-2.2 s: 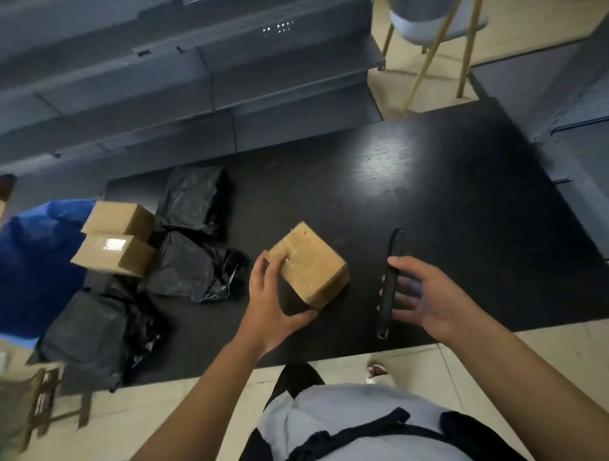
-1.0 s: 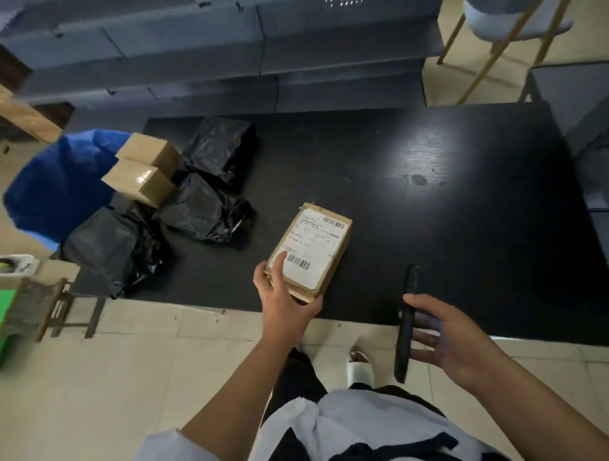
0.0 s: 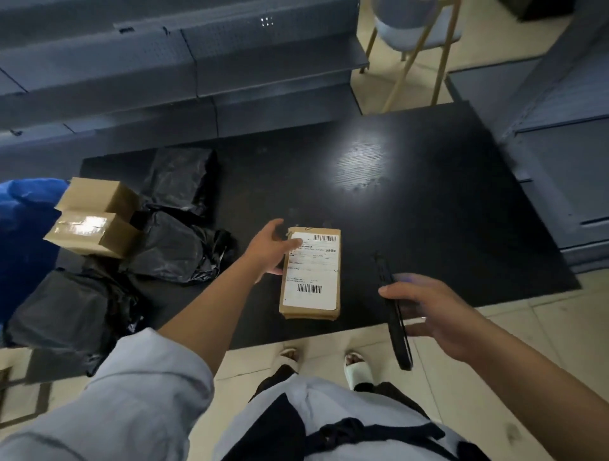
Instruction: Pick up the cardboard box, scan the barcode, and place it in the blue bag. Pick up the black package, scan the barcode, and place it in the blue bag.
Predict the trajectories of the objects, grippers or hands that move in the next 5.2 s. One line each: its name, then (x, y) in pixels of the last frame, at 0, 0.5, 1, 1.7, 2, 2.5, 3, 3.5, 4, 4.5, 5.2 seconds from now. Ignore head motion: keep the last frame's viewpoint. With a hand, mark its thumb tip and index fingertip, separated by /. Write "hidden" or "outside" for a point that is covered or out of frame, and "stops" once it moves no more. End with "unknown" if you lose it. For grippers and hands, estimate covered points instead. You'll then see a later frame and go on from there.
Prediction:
larger cardboard box with shipping label: (312, 272) (322, 270) (323, 268) (322, 270) (320, 270) (320, 268) (273, 279) (20, 413) outside outside outside
black handheld barcode scanner: (393, 312) (370, 326) (351, 344) (367, 353) (368, 329) (358, 276) (315, 285) (98, 391) outside outside outside
left hand: (299, 242)/(283, 221) (299, 243)/(294, 225) (296, 243)/(291, 224) (300, 241)/(294, 221) (300, 242)/(294, 221) (298, 280)/(282, 269) (255, 312)/(251, 297) outside/(27, 436) outside outside outside
right hand: (378, 294)/(376, 290) (332, 326)/(362, 310) (312, 336)/(343, 327) (328, 343)/(364, 331) (339, 319)/(365, 312) (349, 265)/(351, 256) (307, 274)/(299, 258) (67, 400)/(74, 354) outside outside outside

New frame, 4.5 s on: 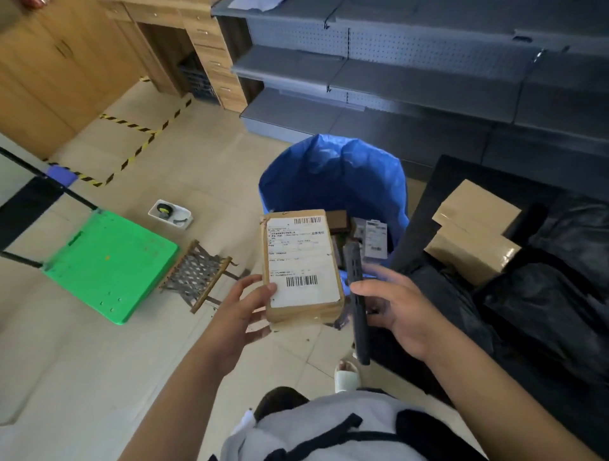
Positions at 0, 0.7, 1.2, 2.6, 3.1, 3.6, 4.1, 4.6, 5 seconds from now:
larger cardboard box with shipping label: (302, 267) (335, 180) (310, 227) hidden hidden hidden hidden hidden hidden
black handheld barcode scanner: (358, 302) (370, 266) (363, 345) outside outside outside outside outside outside
bulky black plastic package: (440, 295) (440, 295) (440, 295) (550, 392) outside outside outside outside outside
left hand: (277, 287)/(269, 279) (327, 172)/(321, 188) (352, 270)/(355, 272) (601, 411)/(592, 381) outside outside outside outside outside
right hand: (349, 292)/(340, 272) (376, 250)/(381, 238) (369, 325)/(390, 322) outside outside outside outside outside outside

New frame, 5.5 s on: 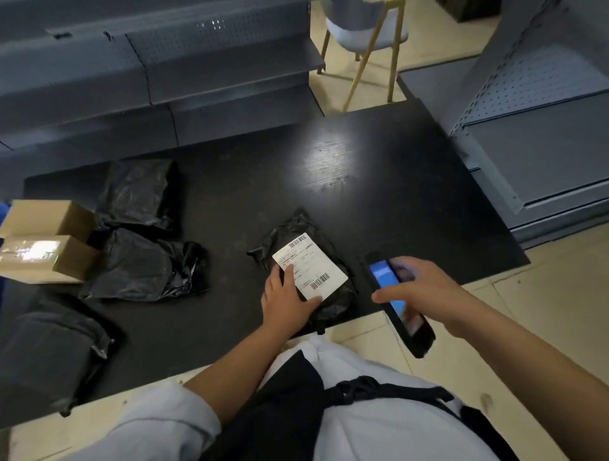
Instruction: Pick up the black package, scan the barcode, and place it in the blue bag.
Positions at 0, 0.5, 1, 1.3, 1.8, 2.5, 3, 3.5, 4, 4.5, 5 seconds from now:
black handheld barcode scanner: (400, 304) (354, 322) (359, 327) (348, 296) (328, 276) (171, 407) outside outside outside outside outside
bulky black plastic package: (306, 269) (334, 275) (335, 279) (324, 281) (287, 297) (194, 372) (119, 415) (54, 388) (26, 366) (79, 306) (79, 306)
left hand: (319, 296)/(288, 262) (292, 303)/(286, 261) (288, 304)/(287, 261) (279, 301)/(265, 263) (281, 291)/(280, 281) outside/(111, 460) outside outside outside outside outside
right hand: (370, 297)/(378, 280) (321, 327)/(345, 308) (325, 327)/(350, 310) (328, 285)/(337, 286) (323, 269)/(321, 266) (160, 398)/(139, 408) outside outside outside outside outside

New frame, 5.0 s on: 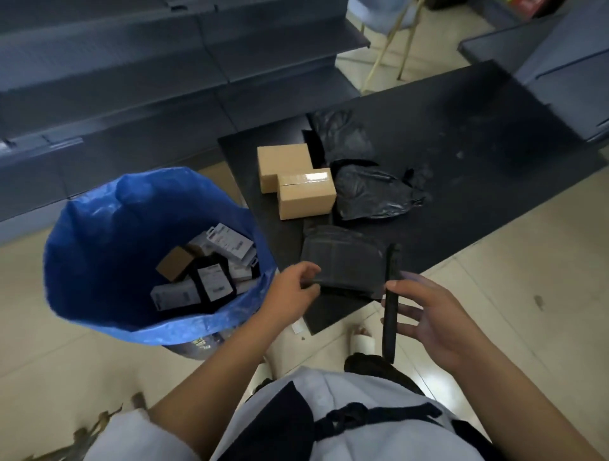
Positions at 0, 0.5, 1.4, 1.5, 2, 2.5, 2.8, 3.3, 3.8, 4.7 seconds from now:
black handheld barcode scanner: (391, 303) (500, 261) (602, 245) (593, 237) (585, 196) (574, 167) (594, 163) (605, 170) outside (573, 174)
flat black plastic package: (344, 261) (353, 266) (474, 206) (485, 196) (484, 177) (487, 171) (478, 179) (480, 179) (456, 174) (466, 179)
left hand: (317, 286)/(321, 269) (362, 288)/(361, 238) (511, 190)/(480, 202) (513, 177)/(493, 192) (468, 169)/(469, 170) (518, 183)/(490, 167) (503, 184)/(474, 166) (506, 191)/(485, 176) (494, 185)/(458, 168) (487, 196)/(459, 170)
right hand: (382, 284)/(380, 274) (495, 246)/(485, 235) (604, 225)/(581, 220) (592, 222)/(580, 215) (586, 181)/(568, 186) (571, 154)/(557, 157) (591, 151)/(577, 150) (603, 160)/(589, 159) (608, 165)/(591, 164) (556, 183)/(558, 171)

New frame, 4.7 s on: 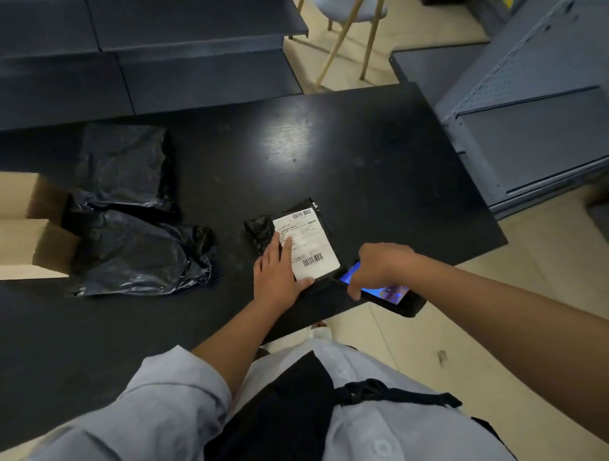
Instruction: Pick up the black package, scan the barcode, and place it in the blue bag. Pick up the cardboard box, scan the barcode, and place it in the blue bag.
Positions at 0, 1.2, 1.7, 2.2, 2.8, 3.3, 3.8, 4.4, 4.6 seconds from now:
black handheld barcode scanner: (380, 288) (346, 255) (338, 278) outside outside outside outside outside outside
flat black plastic package: (301, 244) (277, 275) (258, 292) (165, 351) (52, 405) outside outside (12, 276) (12, 276)
small taped cardboard box: (36, 249) (36, 249) (36, 249) (36, 249) (36, 249) (36, 249) (36, 249) (36, 249) (23, 247)
left hand: (311, 276)/(285, 235) (299, 268)/(294, 261) (283, 318)/(269, 295) outside outside outside outside outside outside
right hand: (352, 296)/(367, 277) (340, 252)/(335, 244) (329, 273)/(311, 261) outside/(127, 454) outside outside outside outside outside

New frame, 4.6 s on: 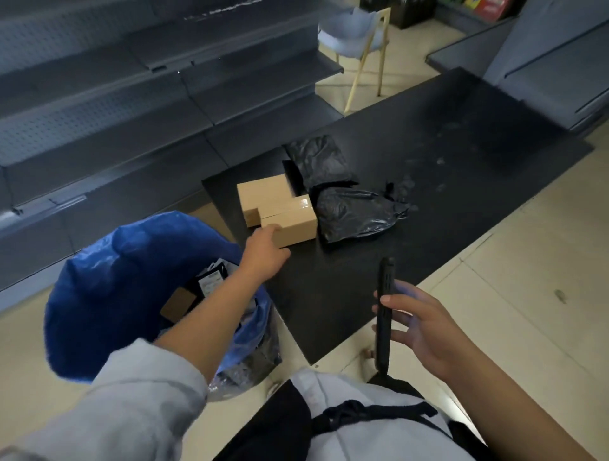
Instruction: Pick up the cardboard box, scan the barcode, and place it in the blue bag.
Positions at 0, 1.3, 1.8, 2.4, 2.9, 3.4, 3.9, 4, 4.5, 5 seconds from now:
black handheld barcode scanner: (384, 316) (440, 274) (431, 267) (422, 292) (414, 317) (392, 304) (386, 291) (387, 289) (399, 286) (361, 314)
small taped cardboard box: (288, 221) (317, 295) (336, 283) (331, 287) (330, 284) (334, 282) (336, 282) (334, 283) (332, 285) (289, 287)
left hand: (290, 251)/(281, 227) (341, 329)/(328, 298) (334, 292)/(324, 267) (320, 315)/(315, 271) (308, 288)/(312, 272) (325, 312)/(303, 273) (325, 311)/(303, 271) (324, 312)/(302, 272) (320, 315)/(301, 274) (282, 320)/(255, 287)
right hand: (380, 300)/(375, 284) (431, 264)/(416, 256) (422, 255)/(413, 249) (414, 276)/(405, 267) (406, 301)/(404, 289) (361, 319)/(378, 296) (358, 305)/(371, 284) (359, 303)/(372, 283) (371, 303)/(378, 283) (338, 317)/(350, 305)

